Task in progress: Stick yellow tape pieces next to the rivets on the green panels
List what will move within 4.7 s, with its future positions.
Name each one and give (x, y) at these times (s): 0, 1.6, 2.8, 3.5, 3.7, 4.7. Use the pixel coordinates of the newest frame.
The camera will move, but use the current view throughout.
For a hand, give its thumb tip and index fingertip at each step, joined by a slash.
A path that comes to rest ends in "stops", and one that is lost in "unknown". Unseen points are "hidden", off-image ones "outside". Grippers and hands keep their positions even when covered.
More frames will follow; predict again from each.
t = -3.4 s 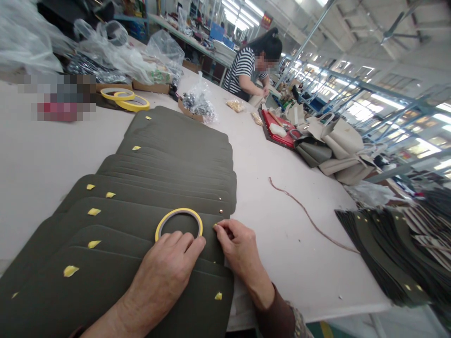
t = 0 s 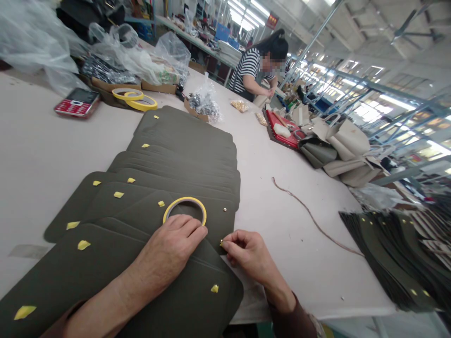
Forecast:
yellow tape roll: (185, 217) (199, 222) (185, 216) (184, 218) (189, 214) (193, 222)
right hand: (222, 243)/(222, 248) (213, 237)/(207, 227) (221, 217)/(218, 221) (220, 218)/(217, 222) (218, 226)/(217, 229) (220, 221)/(219, 225)

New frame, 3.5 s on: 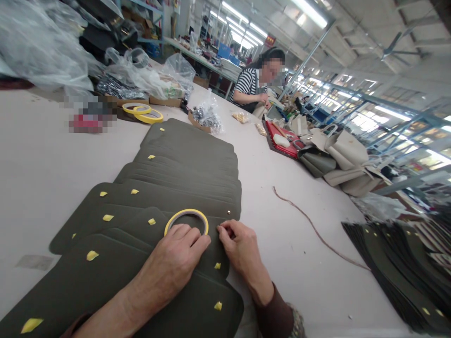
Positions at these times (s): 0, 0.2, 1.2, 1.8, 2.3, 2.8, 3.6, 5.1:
yellow tape roll: (187, 228) (192, 225) (196, 233) (189, 222) (193, 224) (194, 228) (190, 224) (181, 224)
left hand: (201, 246)/(206, 248) (200, 244)/(211, 239) (207, 248)/(212, 253) (204, 238)/(208, 241) (205, 244)/(212, 243) (206, 248)/(212, 228) (207, 242)/(207, 247) (199, 240)/(205, 235)
right hand: (221, 228)/(219, 233) (220, 237)/(219, 240) (222, 232)/(221, 235) (230, 222)/(228, 222) (229, 222)/(227, 227) (216, 245)/(208, 245) (223, 229)/(221, 231) (224, 265)/(223, 277)

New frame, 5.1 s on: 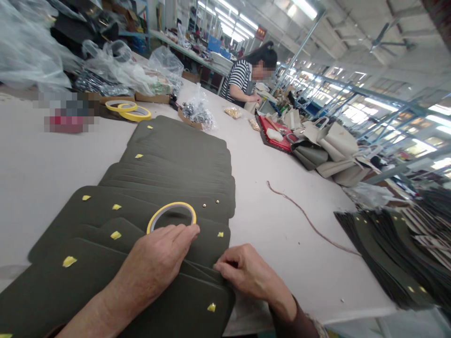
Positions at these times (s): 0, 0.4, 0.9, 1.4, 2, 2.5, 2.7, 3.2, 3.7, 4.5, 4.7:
yellow tape roll: (172, 223) (177, 219) (172, 218) (164, 209) (161, 214) (170, 210) (168, 216) (169, 218) (174, 217) stops
left hand: (191, 238)/(198, 233) (191, 239)/(203, 219) (188, 234)/(195, 232) (183, 226)/(187, 225) (182, 225)/(184, 231) (182, 228)/(190, 225) (184, 230)/(192, 211) (186, 232)/(192, 231) (186, 236)/(190, 241) stops
right hand: (219, 261)/(218, 272) (206, 237)/(199, 231) (203, 232)/(196, 236) (206, 206)/(203, 208) (210, 203)/(210, 203) (204, 206)/(203, 208) (201, 214)/(197, 208) (198, 229)/(191, 235) (205, 233)/(205, 237) (208, 236)/(206, 238) (203, 239)/(198, 243)

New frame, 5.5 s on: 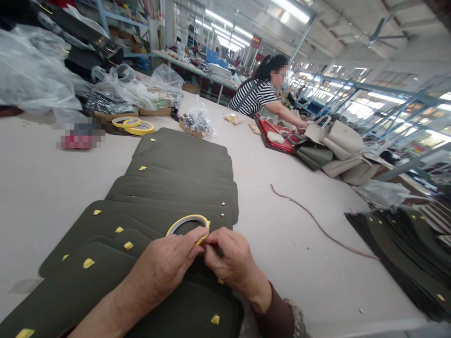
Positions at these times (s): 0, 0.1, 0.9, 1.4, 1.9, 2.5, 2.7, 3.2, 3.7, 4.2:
yellow tape roll: (188, 232) (189, 231) (195, 220) (186, 219) (190, 216) (197, 221) (196, 220) (187, 210) stops
left hand: (199, 247)/(206, 233) (200, 247)/(208, 237) (209, 235)/(212, 233) (202, 234)/(205, 235) (204, 231)/(209, 230) (209, 233)/(216, 217) (208, 232)/(214, 227) (205, 224)/(207, 224) (203, 222)/(204, 225) (203, 224)/(203, 227)
right hand: (209, 245)/(202, 248) (211, 244)/(206, 250) (225, 244)/(224, 250) (225, 244)/(223, 241) (222, 246)/(218, 249) (219, 231)/(212, 229) (220, 232)/(212, 236) (225, 221)/(225, 225) (224, 220)/(222, 220) (224, 222)/(220, 224)

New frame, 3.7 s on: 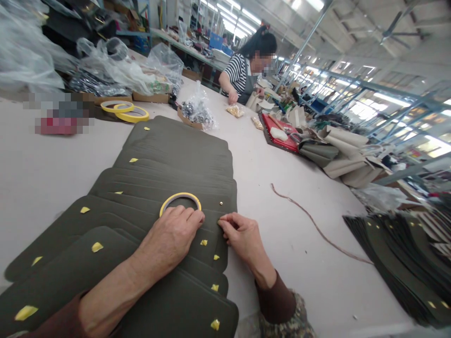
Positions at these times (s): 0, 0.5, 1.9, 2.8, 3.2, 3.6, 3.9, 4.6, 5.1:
yellow tape roll: (180, 210) (181, 212) (187, 217) (185, 216) stops
left hand: (199, 223)/(199, 226) (198, 225)/(199, 228) (198, 233)/(207, 218) (198, 233)/(200, 238) (199, 234)/(201, 239) (202, 232)/(202, 237) (198, 227)/(204, 225) (199, 226)/(203, 231) (199, 231)/(201, 236)
right hand: (222, 222)/(220, 221) (222, 223)/(217, 225) (210, 231)/(201, 232) (222, 232)/(220, 235) (223, 231)/(223, 228) (220, 231)/(218, 235) (220, 234)/(217, 242) (212, 227)/(206, 231) (222, 208)/(220, 212)

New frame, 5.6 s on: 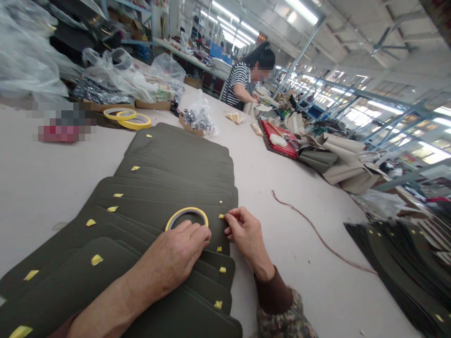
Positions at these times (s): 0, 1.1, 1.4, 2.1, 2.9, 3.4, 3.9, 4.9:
left hand: (206, 238)/(206, 245) (200, 233)/(201, 235) (204, 239)/(215, 219) (207, 242)/(209, 247) (203, 243)/(204, 251) (203, 244)/(205, 251) (204, 242)/(207, 247) (207, 239)/(209, 247)
right hand: (226, 215)/(225, 216) (223, 215)/(221, 214) (218, 234)/(212, 229) (222, 230)/(221, 234) (220, 250)/(215, 256) (223, 250)/(220, 253) (214, 246)/(218, 261) (219, 233)/(218, 237)

